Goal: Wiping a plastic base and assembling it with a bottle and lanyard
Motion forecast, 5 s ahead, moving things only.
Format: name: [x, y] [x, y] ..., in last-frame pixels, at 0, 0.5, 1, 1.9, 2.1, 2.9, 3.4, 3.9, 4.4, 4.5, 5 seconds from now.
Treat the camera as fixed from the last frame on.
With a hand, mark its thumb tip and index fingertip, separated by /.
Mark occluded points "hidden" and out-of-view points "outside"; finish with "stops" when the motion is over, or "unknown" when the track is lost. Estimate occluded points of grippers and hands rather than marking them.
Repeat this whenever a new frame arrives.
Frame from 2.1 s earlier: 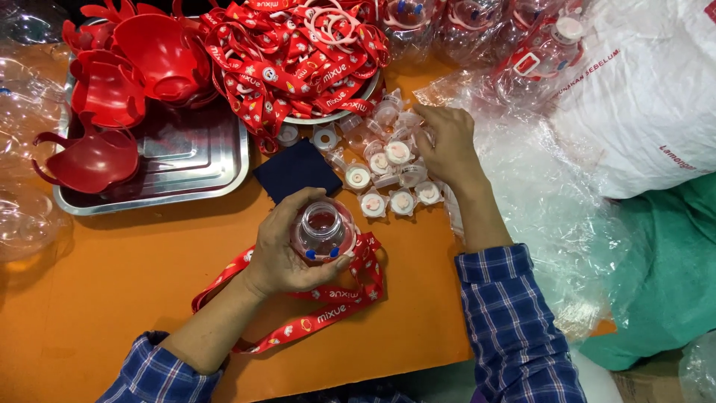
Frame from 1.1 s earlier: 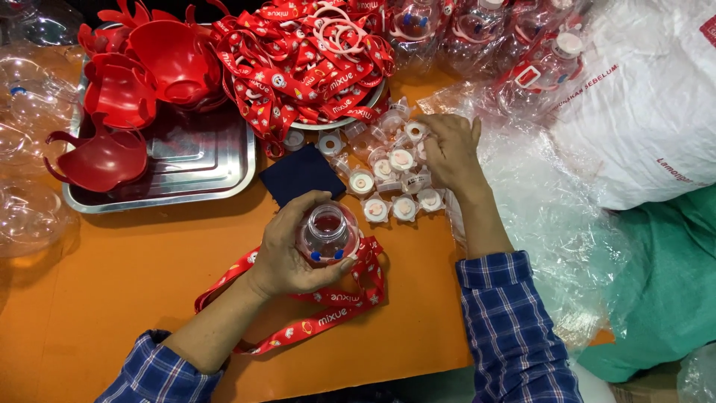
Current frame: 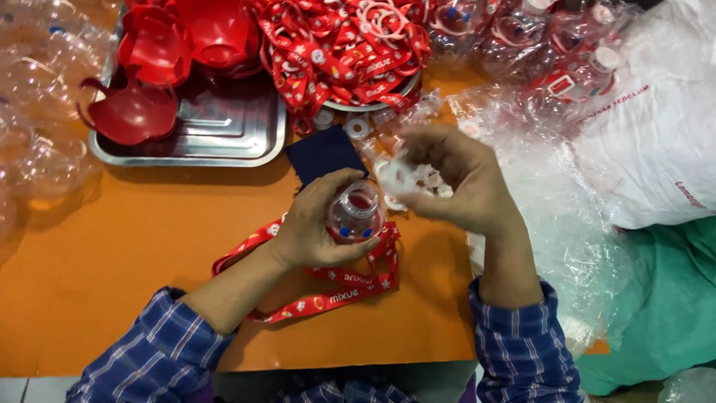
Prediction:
red printed lanyard: [331, 297] [319, 308] [315, 313] [314, 320] [316, 319] [323, 310] [326, 313] [273, 282] stops
white crown bottle cap: [396, 177] [364, 200] [355, 205] [359, 203] [360, 212] [365, 204] [365, 204] [365, 204] [367, 199] stops
left hand: [381, 241]/[360, 175] [369, 243]/[356, 181] [372, 250]/[353, 180] [378, 249]/[352, 186] [379, 255]/[356, 189] [354, 318]/[345, 285] [341, 333]/[338, 307] [403, 334]/[382, 302] [402, 264]/[358, 219] [398, 265]/[348, 222] [444, 334]/[439, 317]
right hand: [392, 204]/[400, 132] [346, 216]/[374, 203] [339, 225]/[335, 189] [338, 228]/[340, 184] [345, 247]/[349, 154] [357, 331]/[355, 297] [358, 329]/[356, 311] [537, 293]/[566, 269] [530, 279]/[549, 257] [525, 283]/[551, 256] [560, 279]/[563, 269]

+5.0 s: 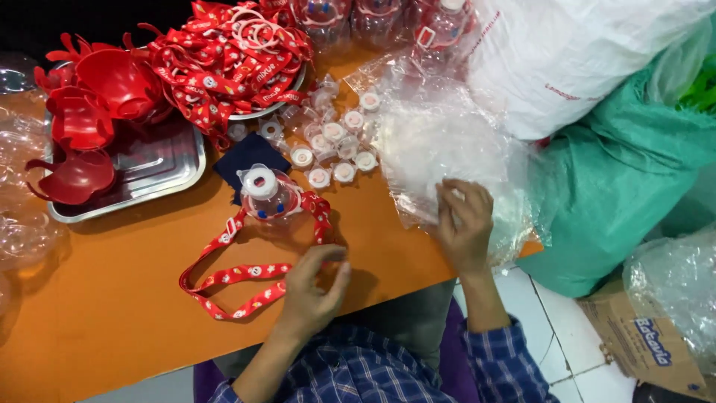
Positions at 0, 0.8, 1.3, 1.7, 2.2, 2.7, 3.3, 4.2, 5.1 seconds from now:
clear bottle with red base: [272, 203] [272, 203] [272, 203] [272, 203] [272, 203] [272, 203] [272, 203] [270, 201] [284, 242]
red printed lanyard: [246, 272] [246, 272] [246, 272] [246, 272] [246, 272] [246, 272] [246, 272] [246, 272] [252, 294]
clear plastic bag: [447, 168] [338, 239] [329, 282] [377, 272] [349, 233] [277, 187] [394, 105] [391, 180] [318, 273]
left hand: [347, 265]/[345, 254] [317, 244]/[292, 184] [258, 264]/[273, 218] [249, 231]/[262, 204] [194, 232]/[223, 227] [212, 186]/[221, 197] [200, 184]/[220, 184] [234, 234]/[223, 171] [241, 272]/[229, 206]
right hand: [443, 195]/[438, 186] [321, 304]/[319, 249] [318, 244]/[311, 235] [253, 186]/[240, 178] [294, 188]/[293, 197] [237, 172]/[249, 167] [337, 134]/[336, 129] [287, 139]/[292, 147] [281, 201]/[278, 204]

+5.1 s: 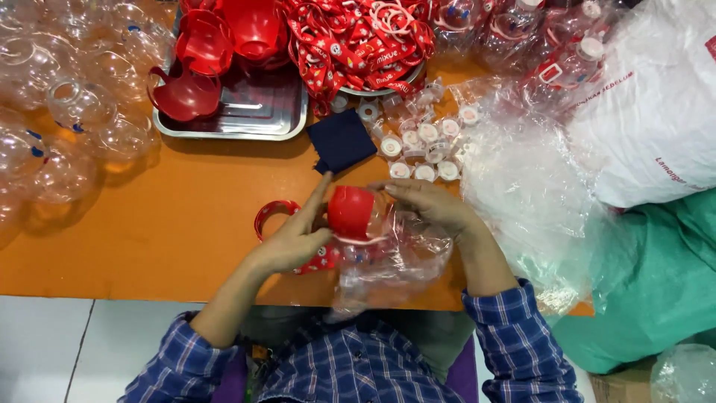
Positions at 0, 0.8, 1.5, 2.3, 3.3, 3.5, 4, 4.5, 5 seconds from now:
clear bottle with red base: [358, 219] [346, 160] [366, 164] [368, 178] [368, 170] [361, 155] [397, 158] [425, 199] [430, 187]
red printed lanyard: [314, 257] [371, 254] [365, 236] [361, 244] [296, 225] [296, 222] [339, 240] [335, 230] [326, 228]
white crown bottle cap: hidden hidden hidden hidden hidden hidden [381, 141] [379, 189] hidden
clear plastic bag: [394, 260] [419, 322] [417, 310] [443, 304] [425, 275] [358, 292] [451, 217] [575, 239] [544, 243]
left hand: [325, 234]/[334, 169] [377, 194]/[311, 128] [395, 196]/[331, 138] [397, 211]/[333, 143] [403, 209]/[333, 137] [386, 186]/[330, 134] [355, 164]/[330, 124] [436, 250]/[461, 191] [442, 220]/[452, 159]
right hand: [384, 181]/[374, 182] [391, 259]/[392, 261] [427, 226]/[415, 218] [427, 206]/[408, 194] [424, 184]/[406, 171] [369, 185]/[353, 171] [430, 141]/[425, 124] [519, 162]/[509, 140] [492, 170]/[481, 159]

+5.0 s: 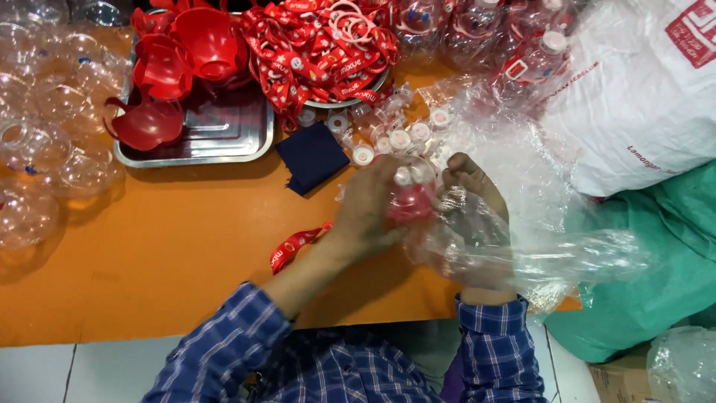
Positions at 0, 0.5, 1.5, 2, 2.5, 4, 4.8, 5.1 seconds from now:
clear bottle with red base: [401, 195] [343, 178] [320, 174] [314, 178] [301, 170] [298, 170] [283, 158] [282, 158]
red printed lanyard: [296, 246] [313, 259] [312, 255] [310, 256] stops
clear plastic bag: [515, 246] [412, 157] [352, 167] [327, 155] [310, 137] [309, 103] [286, 79] [278, 75]
left hand: [415, 228]/[417, 167] [346, 225]/[323, 139] [304, 181]/[295, 178] [279, 172]/[290, 212] [264, 183]/[288, 189] [274, 153]/[280, 161] [303, 199]/[258, 136] [300, 200]/[259, 136]
right hand: [457, 175]/[446, 164] [370, 132]/[368, 120] [335, 133]/[326, 120] [332, 134]/[320, 129] [305, 128]/[297, 127] [300, 117]/[300, 118] [310, 129]/[290, 114] [278, 200]/[294, 118]

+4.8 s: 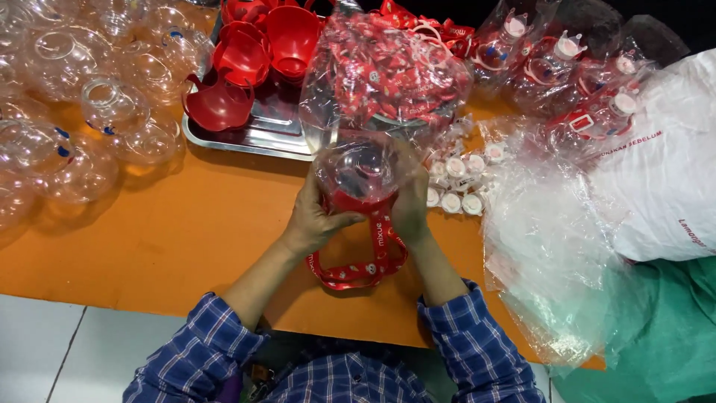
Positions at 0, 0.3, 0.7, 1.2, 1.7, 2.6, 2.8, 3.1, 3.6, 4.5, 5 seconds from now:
clear bottle with red base: [358, 175] [357, 174] [360, 176] [356, 176] [352, 179] [347, 188] [346, 187] [354, 189] [357, 193] [364, 206] [366, 203]
clear plastic bag: [380, 101] [374, 96] [383, 100] [364, 103] [373, 114] [350, 123] [353, 121] [356, 125] [357, 135] [376, 160] [382, 172]
left hand: [366, 216]/[335, 148] [363, 217]/[335, 147] [367, 220]/[336, 142] [370, 216]/[360, 175] [352, 213]/[332, 141] [346, 208]/[332, 154] [355, 225]/[328, 153] [365, 229]/[330, 152] [363, 238]/[332, 146] [373, 250]/[350, 166] [325, 183]/[330, 161]
right hand: [399, 155]/[375, 134] [352, 216]/[377, 138] [355, 208]/[379, 142] [363, 205]/[376, 144] [377, 200]/[357, 165] [340, 217]/[383, 164] [341, 224]/[379, 172] [346, 238]/[399, 151] [353, 229]/[365, 197] [380, 183]/[366, 179] [396, 185]/[390, 167]

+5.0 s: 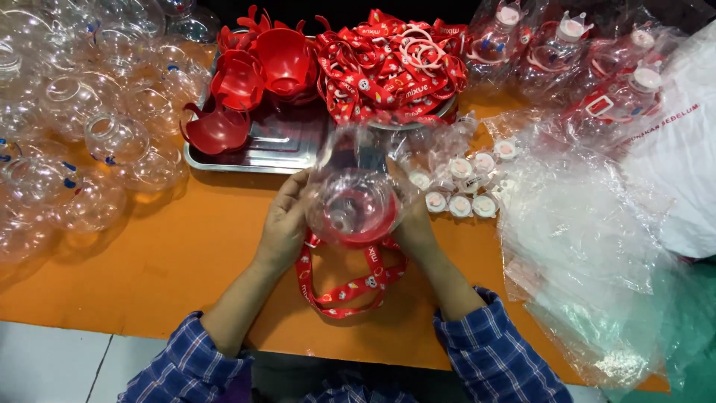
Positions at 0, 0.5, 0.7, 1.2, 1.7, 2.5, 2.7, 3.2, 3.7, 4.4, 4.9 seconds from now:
clear bottle with red base: [356, 208] [344, 200] [350, 200] [362, 201] [348, 206] [345, 187] [355, 183] [387, 230] [370, 242] [362, 249] [351, 241]
red printed lanyard: [351, 288] [344, 287] [345, 292] [351, 296] [350, 288] [357, 294] [362, 316] [377, 328] [373, 284] [358, 300] [277, 219]
white crown bottle cap: hidden hidden hidden hidden hidden hidden hidden [392, 234] [384, 209] [373, 211] [364, 214]
clear plastic bag: [369, 174] [336, 153] [347, 173] [358, 192] [339, 194] [342, 176] [353, 176] [385, 227] [376, 228] [364, 235] [350, 238]
left hand: [311, 191]/[317, 169] [321, 195]/[321, 181] [316, 204]/[322, 191] [319, 211]/[318, 216] [361, 237]/[350, 195] [354, 228]/[345, 205] [349, 243]/[312, 178] [378, 257]/[373, 193] [347, 205]/[352, 198] [373, 224]/[378, 190] [193, 147]/[217, 88]
right hand: [383, 185]/[377, 167] [367, 180]/[355, 186] [361, 190]/[352, 189] [365, 216]/[371, 201] [386, 188]/[369, 167] [337, 223]/[348, 179] [352, 225]/[369, 176] [385, 261]/[394, 220] [442, 213]/[433, 191] [384, 242]/[381, 235] [317, 305]/[360, 246]

